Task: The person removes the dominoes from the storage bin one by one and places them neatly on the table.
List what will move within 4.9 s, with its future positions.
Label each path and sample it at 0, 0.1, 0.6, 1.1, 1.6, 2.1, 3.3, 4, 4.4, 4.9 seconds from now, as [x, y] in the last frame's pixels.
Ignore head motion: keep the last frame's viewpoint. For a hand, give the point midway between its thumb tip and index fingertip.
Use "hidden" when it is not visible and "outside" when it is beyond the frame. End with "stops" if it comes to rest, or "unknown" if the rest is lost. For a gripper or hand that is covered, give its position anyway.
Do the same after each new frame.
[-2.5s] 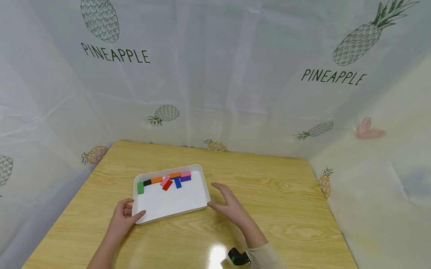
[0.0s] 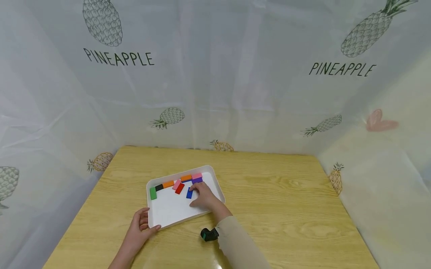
white plastic tray: [185, 197] [185, 197] [185, 197] [184, 197] [185, 197] [185, 197] [186, 197] [190, 191] stops
blue domino: [190, 194] [190, 193] [189, 192] [187, 193] [188, 194] [191, 192] [229, 187] [235, 188] stops
left hand: [153, 219] [152, 220] [153, 219] [152, 220] [152, 220] [152, 220] [152, 218] [158, 212] stops
right hand: [189, 201] [188, 200] [189, 195] [187, 197] [187, 196] [191, 195] [231, 188] [236, 191] [236, 192] [234, 183]

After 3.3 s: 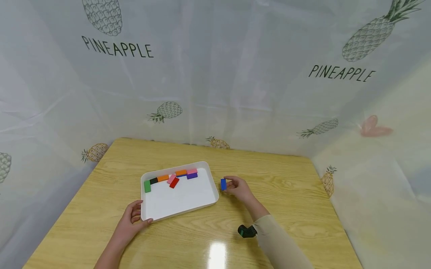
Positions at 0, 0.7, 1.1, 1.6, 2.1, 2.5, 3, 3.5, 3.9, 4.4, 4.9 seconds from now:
white plastic tray: [180, 192] [184, 187] stops
purple domino: [192, 176] [192, 176] [192, 176] [192, 176] [192, 176] [192, 176] [195, 170] [195, 173] [195, 177] [197, 179] [198, 182]
left hand: [145, 212] [152, 206] stops
right hand: [226, 186] [230, 188] [230, 189] [229, 180] [208, 176] [198, 175] [194, 177] [194, 181] [194, 184] [195, 184] [196, 187]

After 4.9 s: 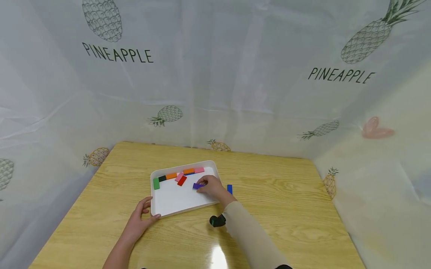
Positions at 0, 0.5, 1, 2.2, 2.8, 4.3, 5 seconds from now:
purple domino: [198, 186] [201, 184] [213, 182] [237, 182] [238, 187] [238, 190] [237, 191]
right hand: [197, 190] [201, 189] [212, 182] [239, 181] [239, 188] [237, 193] [238, 192]

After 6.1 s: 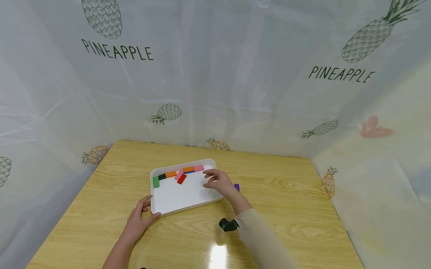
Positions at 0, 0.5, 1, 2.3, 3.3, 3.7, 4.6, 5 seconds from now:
pink domino: [199, 168] [199, 168] [198, 168] [198, 185] [203, 186] [213, 185] [231, 182] [238, 182]
right hand: [204, 181] [195, 179] [192, 174] [196, 190] [201, 188] [212, 184] [231, 183] [238, 184]

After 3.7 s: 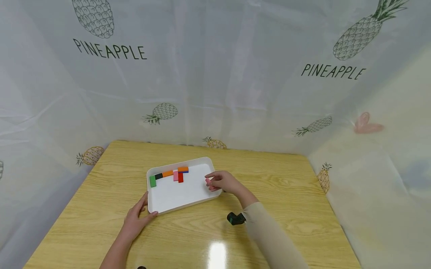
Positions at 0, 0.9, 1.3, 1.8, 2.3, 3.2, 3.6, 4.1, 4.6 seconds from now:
pink domino: [209, 183] [227, 180] [234, 180] [239, 183] [240, 186] [241, 187] [241, 187] [241, 187] hidden
right hand: [208, 182] [227, 181] [234, 181] [239, 185] [240, 188] [241, 189] unknown

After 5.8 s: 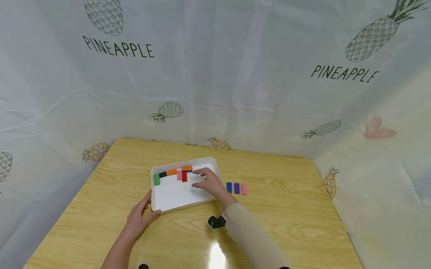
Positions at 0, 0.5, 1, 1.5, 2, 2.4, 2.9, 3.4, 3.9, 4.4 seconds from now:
orange domino: [187, 168] [187, 168] [186, 169] [186, 171] [187, 174] [188, 180] [191, 183] [195, 182] [203, 179] [216, 177]
right hand: [192, 181] [184, 176] [180, 177] [180, 179] [183, 181] [184, 184] [187, 188] [192, 185] [200, 180] [216, 178]

